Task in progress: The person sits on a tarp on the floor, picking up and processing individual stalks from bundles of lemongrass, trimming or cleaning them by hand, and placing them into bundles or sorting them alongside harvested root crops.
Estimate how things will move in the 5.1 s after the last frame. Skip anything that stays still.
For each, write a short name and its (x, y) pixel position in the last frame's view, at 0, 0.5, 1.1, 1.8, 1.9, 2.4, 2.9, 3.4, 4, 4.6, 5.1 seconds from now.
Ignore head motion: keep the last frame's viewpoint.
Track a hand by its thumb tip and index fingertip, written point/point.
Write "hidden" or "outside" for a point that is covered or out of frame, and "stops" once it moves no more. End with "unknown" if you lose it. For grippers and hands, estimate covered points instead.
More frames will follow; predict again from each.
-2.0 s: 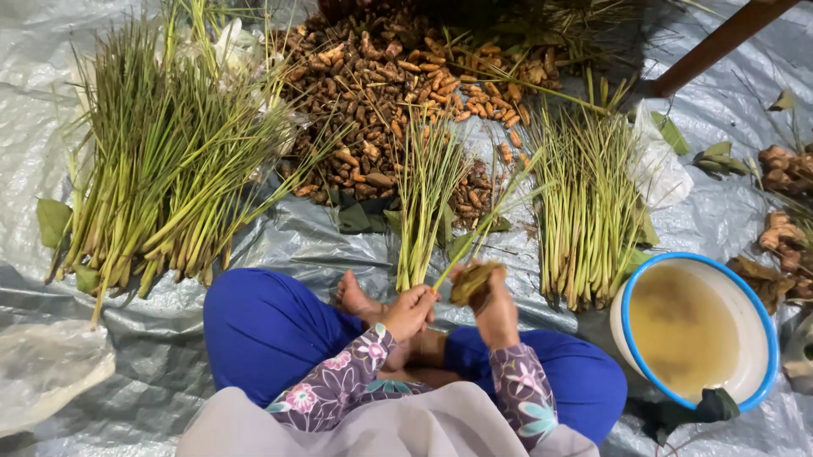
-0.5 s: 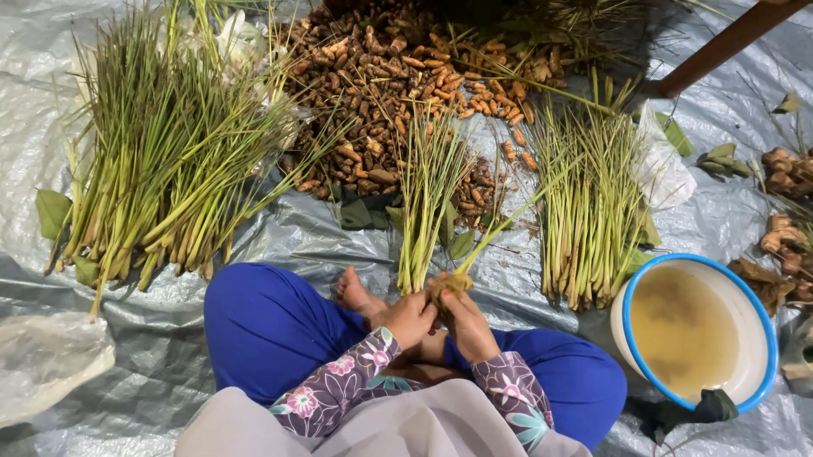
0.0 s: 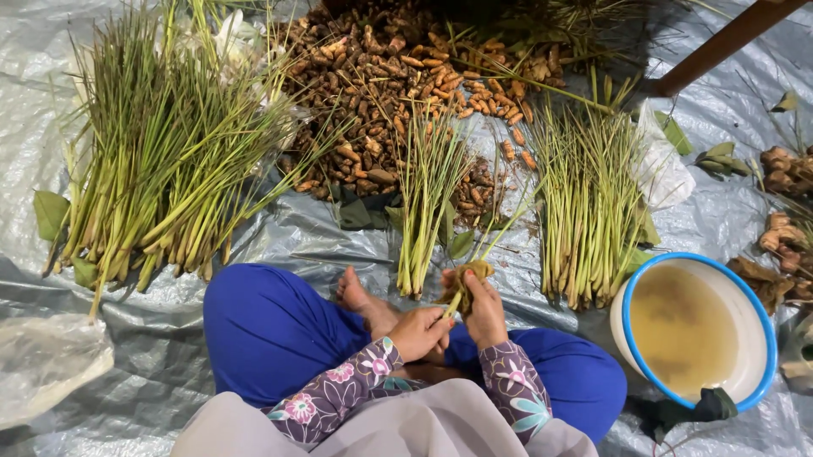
lemongrass stalk: (483, 254) (483, 242) (483, 237) (479, 224) (480, 229) (485, 240) (482, 233) (483, 231) (481, 237) (488, 250) (500, 255)
left hand: (452, 319)/(447, 333) (449, 312)/(452, 309) (447, 306)/(451, 298) (443, 304)/(439, 295) (440, 308)/(437, 299) (447, 324)/(447, 318) (446, 304)/(446, 304) (440, 298)/(438, 299) (445, 308)/(445, 306) (442, 322)/(449, 318) (451, 327)/(454, 314)
right hand: (469, 274)/(459, 268) (479, 274)/(461, 258) (456, 279)/(448, 268) (442, 278)/(438, 267) (444, 283)/(440, 273) (463, 278)/(461, 263) (454, 281)/(449, 267) (451, 279)/(451, 273) (458, 282)/(456, 277) (475, 274)/(474, 269) (489, 273)/(488, 268)

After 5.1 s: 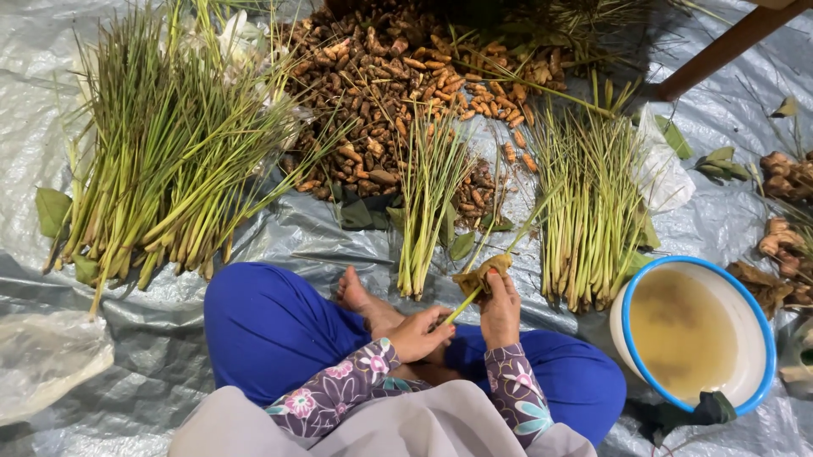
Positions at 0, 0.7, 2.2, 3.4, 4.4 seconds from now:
lemongrass stalk: (502, 256) (486, 240) (481, 253) (483, 247) (483, 278)
yellow-brown wiping rag: (483, 274) (461, 277) (467, 279) (452, 280) (486, 270)
left hand: (452, 328)/(455, 315) (449, 300)/(446, 304) (447, 314)/(453, 314) (444, 302)/(452, 287) (444, 319)/(451, 307)
right hand: (490, 274)/(489, 269) (457, 283)/(455, 282) (468, 277)/(465, 272) (444, 285)/(445, 273) (502, 266)/(494, 257)

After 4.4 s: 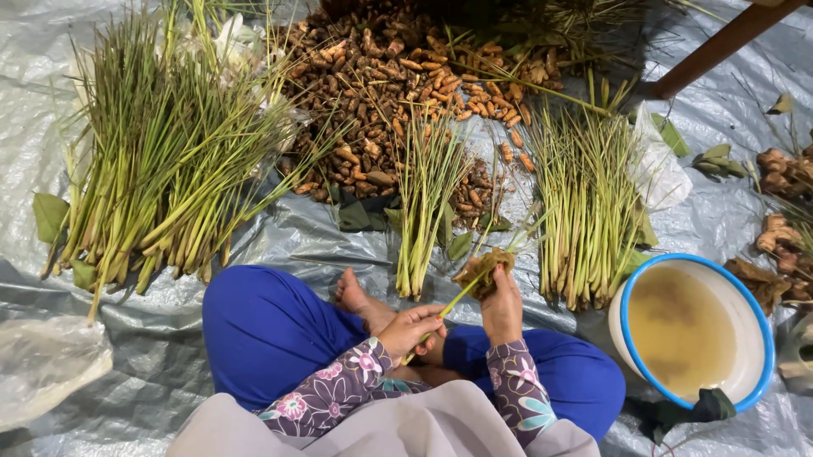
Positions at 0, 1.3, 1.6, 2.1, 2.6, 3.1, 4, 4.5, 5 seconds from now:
lemongrass stalk: (480, 278) (467, 267) (456, 229) (448, 238) (434, 243) (434, 244) (409, 250) (403, 258) (404, 255)
yellow-brown wiping rag: (483, 270) (479, 262) (437, 291) (424, 279) (416, 266) (430, 248) (414, 265) (403, 252) (409, 235)
left hand: (441, 319)/(448, 307) (437, 333)/(447, 324) (432, 311)/(430, 297) (421, 311)/(421, 300) (403, 319)/(402, 309) (401, 327)/(397, 321) (394, 309)/(398, 306) (388, 319)/(394, 316) (385, 320)/(392, 319)
right hand: (499, 266)/(491, 257) (497, 257)/(482, 247) (443, 296)/(439, 296) (417, 283)/(416, 279) (412, 261)/(409, 261) (430, 240)/(419, 246) (420, 260)/(403, 268) (405, 251)/(393, 254) (415, 228)/(402, 232)

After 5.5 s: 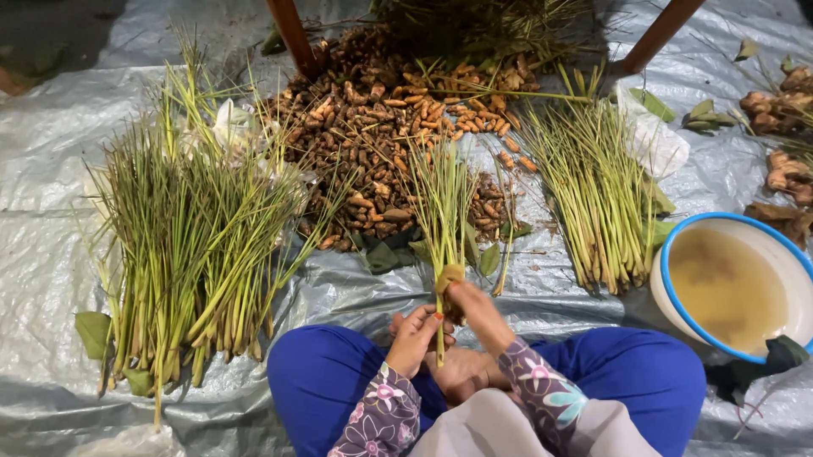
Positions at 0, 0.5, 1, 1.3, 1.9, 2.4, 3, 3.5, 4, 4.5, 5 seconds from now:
lemongrass stalk: (440, 260) (447, 260) (432, 240) (435, 229) (452, 252) (449, 270) (458, 283) (446, 287) (447, 272) (455, 290) (462, 290)
yellow-brown wiping rag: (450, 284) (457, 268) (456, 257) (434, 302) (445, 291) (450, 285) (461, 272) (448, 288) (442, 298) (454, 290) (460, 283)
left hand: (439, 316)/(443, 312) (440, 322)/(447, 320) (439, 322)/(441, 317) (428, 324)/(435, 310) (451, 339)/(456, 327) (451, 353)/(457, 347) (453, 375)/(459, 362) (445, 329)/(456, 324) (440, 319)/(447, 320) (449, 335)/(455, 331) (450, 352)/(459, 346)
right hand: (453, 286)/(440, 294) (448, 272)/(445, 273) (456, 255)/(447, 252) (422, 312)/(423, 308) (438, 287)/(434, 292) (446, 278)/(437, 286) (459, 267)/(448, 270) (453, 272)/(431, 281) (436, 290)/(426, 290) (453, 274)/(436, 279) (459, 267)/(448, 271)

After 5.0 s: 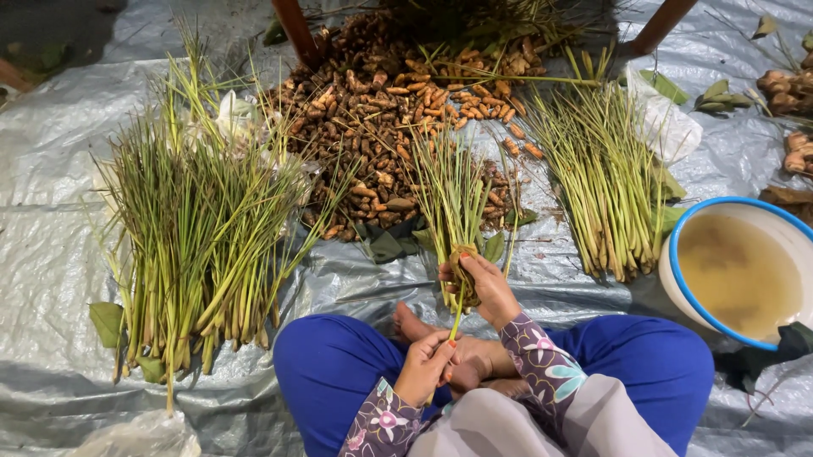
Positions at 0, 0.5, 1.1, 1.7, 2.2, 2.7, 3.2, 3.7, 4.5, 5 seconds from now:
lemongrass stalk: (465, 279) (464, 278) (465, 285) (467, 280) (468, 280) (445, 274) (460, 280) (461, 284) (467, 271) (468, 275)
yellow-brown wiping rag: (462, 273) (466, 263) (475, 251) (480, 240) (487, 224) (455, 295) (458, 280) (464, 277) (467, 274) (469, 265)
left hand: (453, 341)/(462, 335) (449, 345)/(457, 342) (447, 357)/(454, 352) (445, 358)/(452, 354) (444, 356)/(453, 354) (443, 313)/(441, 315) (452, 327)/(451, 331) (455, 318)/(460, 326) (457, 331)/(459, 331) (450, 337)/(455, 333)
right hand: (462, 257)/(450, 261) (462, 247)/(452, 250) (473, 232)/(461, 234) (481, 221)/(468, 221) (501, 208)/(479, 206) (468, 276)/(439, 284) (461, 270)/(447, 275) (471, 264)/(449, 265) (468, 264)/(454, 261) (472, 253)/(460, 254)

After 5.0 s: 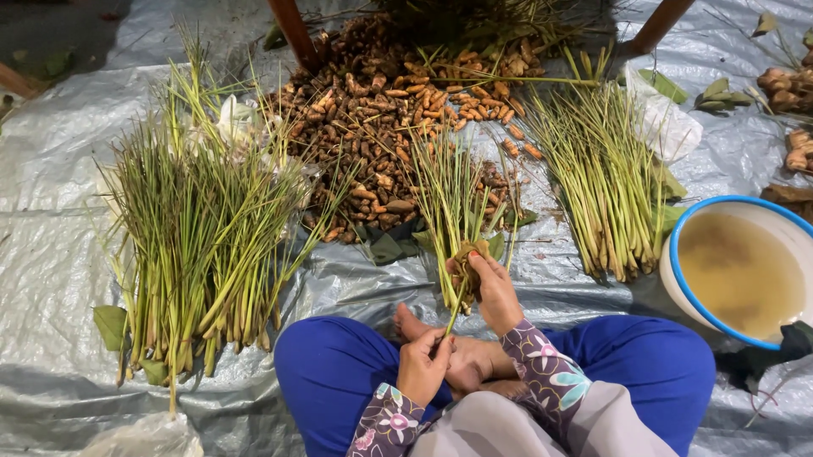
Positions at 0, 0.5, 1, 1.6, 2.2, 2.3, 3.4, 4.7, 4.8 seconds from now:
lemongrass stalk: (466, 277) (440, 288) (453, 302) (455, 305) (458, 292) (458, 292) (460, 289) stops
yellow-brown wiping rag: (467, 267) (459, 274) (455, 281) (461, 268) (457, 275) (458, 273) (467, 239) (474, 218) (477, 214)
left hand: (449, 339)/(454, 335) (436, 327)/(441, 329) (445, 335)/(456, 348) (443, 344)/(458, 356) (444, 344)/(452, 352) (444, 345)/(453, 355) (441, 347)/(452, 359) stops
right hand: (470, 254)/(458, 255) (476, 261)/(462, 245) (454, 270)/(444, 270) (470, 252)/(448, 254) (470, 262)/(460, 255) (465, 264)/(455, 256) (469, 238)/(463, 228) (476, 213)/(468, 207) (477, 211)/(472, 205)

